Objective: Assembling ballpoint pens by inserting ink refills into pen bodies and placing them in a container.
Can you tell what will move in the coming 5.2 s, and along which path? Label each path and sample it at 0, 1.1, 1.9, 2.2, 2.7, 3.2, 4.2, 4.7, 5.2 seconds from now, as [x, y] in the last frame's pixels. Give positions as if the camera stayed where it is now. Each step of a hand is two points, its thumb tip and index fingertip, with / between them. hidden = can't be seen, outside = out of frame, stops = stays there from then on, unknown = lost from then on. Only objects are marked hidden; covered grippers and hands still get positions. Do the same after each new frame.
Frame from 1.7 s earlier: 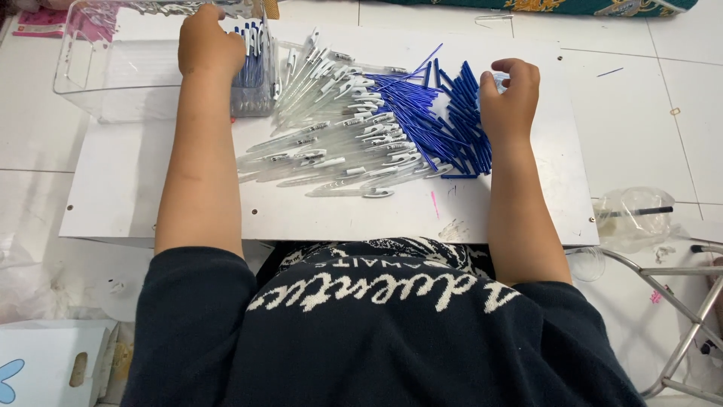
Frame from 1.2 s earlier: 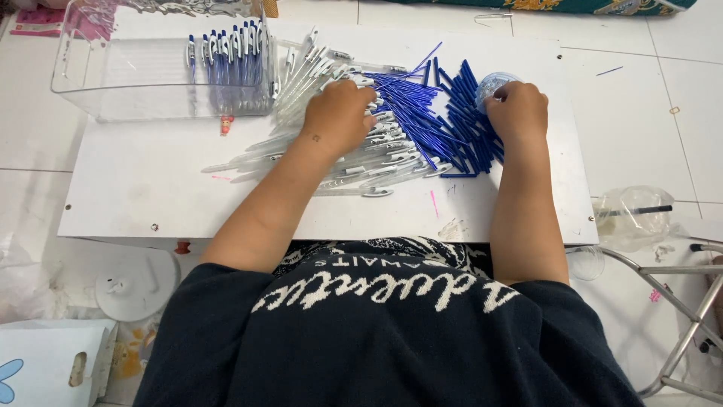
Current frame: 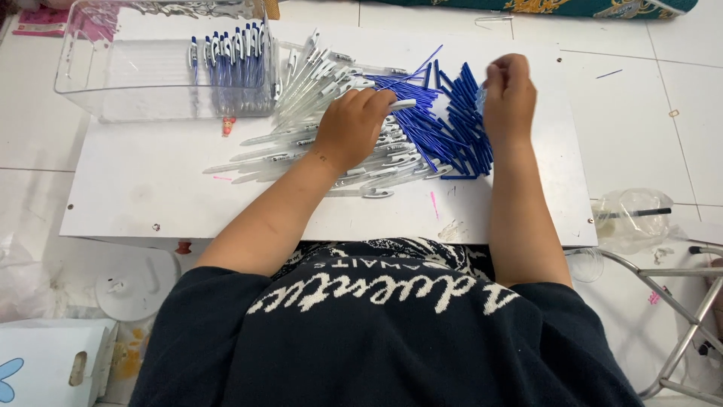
clear pen with white clip: [382, 110] [380, 114] [364, 111] [367, 105] [368, 105] [373, 110] [361, 105] [366, 106] [372, 112]
dark blue pen plunger: hidden hidden hidden hidden hidden hidden hidden [436, 104] [418, 107]
left hand: [385, 108]/[391, 100] [392, 116]/[404, 103] [374, 102]/[400, 80] [380, 103]/[395, 83] [377, 102]/[391, 89] [384, 111]/[401, 98] [378, 102]/[386, 77] [379, 103]/[388, 87] [382, 111]/[395, 92]
right hand: [493, 68]/[491, 68] [419, 102]/[404, 89] [428, 101]/[420, 103] [422, 99]/[415, 102] [427, 98]/[418, 100] [409, 108]/[403, 105] [439, 119]/[438, 115] [436, 102]/[435, 105] [425, 108]/[419, 87]

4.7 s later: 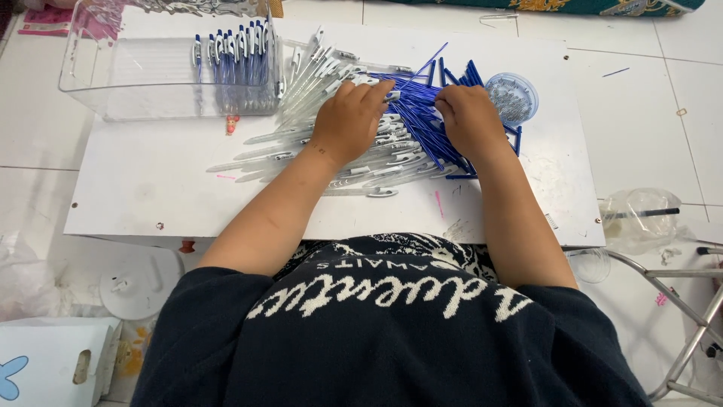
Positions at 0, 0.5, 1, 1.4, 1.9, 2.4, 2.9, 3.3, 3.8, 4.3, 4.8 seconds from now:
clear pen with white clip: [368, 104] [374, 110] [378, 111] [379, 112] [379, 111] [380, 111] [378, 109] [380, 114] [378, 108] [382, 113] [386, 119]
dark blue pen plunger: [438, 103] [421, 106] [431, 101] [431, 104] [434, 102] [430, 104] [428, 102] [426, 109] [427, 105] [430, 108] [419, 114]
left hand: [381, 102]/[390, 85] [384, 109]/[397, 91] [390, 116]/[402, 92] [392, 115]/[403, 92] [392, 116]/[404, 91] [391, 116]/[404, 92] [391, 114]/[403, 88] [392, 117]/[406, 97] [389, 110]/[401, 86] [394, 116]/[407, 95] [395, 118]/[409, 107]
right hand: [439, 100]/[438, 104] [427, 107]/[422, 86] [454, 83]/[453, 66] [451, 87]/[448, 74] [458, 82]/[456, 70] [452, 86]/[449, 74] [451, 85]/[446, 74] [435, 93]/[429, 86] [448, 86]/[439, 82] [447, 85]/[439, 81] [423, 96]/[409, 95]

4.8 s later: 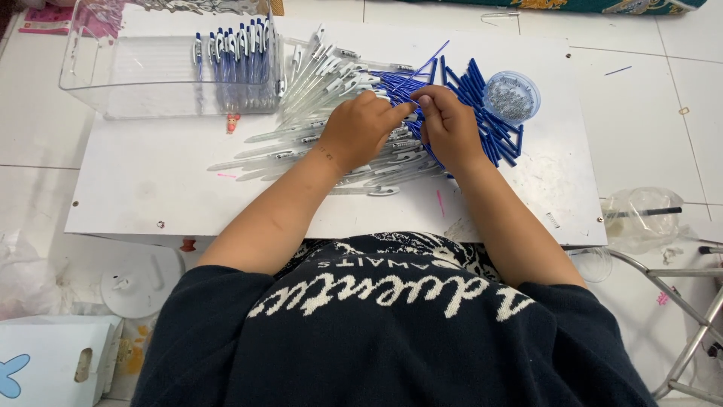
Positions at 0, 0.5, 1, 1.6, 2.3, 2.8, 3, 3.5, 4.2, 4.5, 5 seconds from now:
clear pen with white clip: [386, 119] [384, 112] [384, 109] [308, 31] hidden hidden hidden hidden [235, 46] stops
left hand: [395, 118]/[409, 107] [394, 112]/[408, 94] [393, 110]/[409, 85] [317, 40]/[315, 4] [242, 44]/[233, 40] [245, 47]/[244, 45] [246, 45]/[238, 44] [236, 43]/[230, 40] [354, 128]/[352, 120] [351, 119]/[351, 118] [351, 104]/[350, 100]
right hand: [423, 96]/[408, 95] [426, 95]/[418, 92] [422, 99]/[415, 100] [459, 76]/[460, 66] [480, 79]/[483, 65] [480, 82]/[479, 74] [484, 81]/[480, 77] [504, 72]/[500, 69] [499, 96]/[500, 93] [499, 101]/[501, 100] [519, 70]/[524, 72]

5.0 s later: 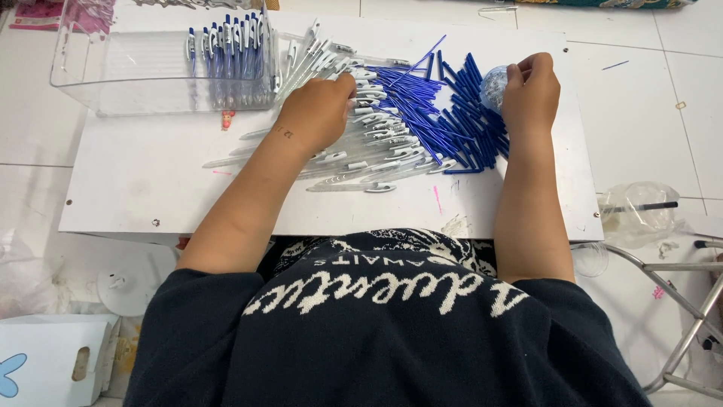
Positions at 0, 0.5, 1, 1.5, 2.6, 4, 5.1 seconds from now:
clear pen with white clip: [333, 88] [381, 90] [381, 97] [381, 98] [370, 96] [365, 96] [368, 90]
thin blue ink refill: hidden hidden hidden hidden hidden [407, 115] [419, 78]
left hand: [347, 101]/[346, 97] [404, 81]/[406, 79] [392, 101]/[408, 80] [398, 99]/[411, 80] [390, 94]/[407, 73] [386, 87]/[385, 85] [384, 85]/[395, 72]
right hand: [517, 66]/[521, 68] [479, 63]/[478, 66] [417, 97]/[413, 89] [422, 96]/[419, 87] [423, 111]/[420, 109] [410, 120]/[411, 116] [444, 80]/[439, 80]

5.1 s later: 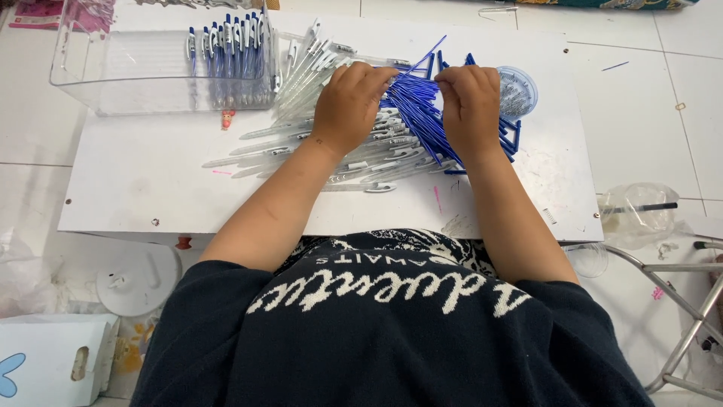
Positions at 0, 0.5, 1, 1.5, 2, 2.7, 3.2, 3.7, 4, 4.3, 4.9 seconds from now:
clear pen with white clip: [367, 90] [370, 99] [365, 90] [370, 97] [374, 102] [380, 110] [375, 109] [381, 113] [380, 110] [371, 93] [182, 15]
dark blue pen plunger: hidden hidden hidden [421, 96] [414, 97] [413, 102] [414, 102] [410, 109] [411, 104] hidden hidden
left hand: [383, 86]/[394, 72] [388, 97]/[401, 88] [383, 86]/[391, 73] [389, 92]/[397, 81] [396, 100]/[402, 91] [399, 110]/[404, 101] [396, 108]/[402, 97] [399, 111]/[406, 101] [399, 109]/[407, 95] [390, 91]/[400, 81] [181, 39]/[182, 2]
right hand: [443, 81]/[437, 81] [433, 89]/[423, 92] [433, 108]/[438, 109] [427, 100]/[423, 99] [424, 97]/[420, 94] [416, 102]/[411, 98] [429, 93]/[421, 107] [409, 106]/[408, 107] [418, 101]/[415, 103] [429, 95]/[428, 89] [475, 77]/[476, 66]

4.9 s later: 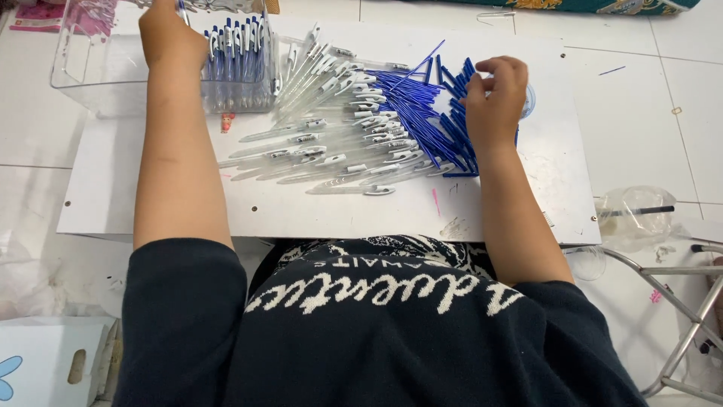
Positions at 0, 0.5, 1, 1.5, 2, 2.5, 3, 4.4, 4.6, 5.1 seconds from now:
clear pen with white clip: [183, 16] [185, 34] [187, 56] stops
left hand: [183, 40]/[183, 4] [204, 51]/[198, 37] [380, 107]/[381, 92] [376, 113]/[378, 111] [386, 119]/[383, 114] [390, 107]/[386, 104] [396, 103]/[403, 96] [384, 92]/[397, 74] [386, 94]/[392, 83] [388, 98]/[391, 87]
right hand: [474, 77]/[476, 67] [467, 83]/[463, 76] [493, 90]/[492, 86] [505, 89]/[504, 77] [501, 91]/[499, 89] [505, 71]/[504, 69] [414, 99]/[413, 99] [423, 109]/[426, 89] [427, 116]/[426, 112] [434, 117]/[434, 115]

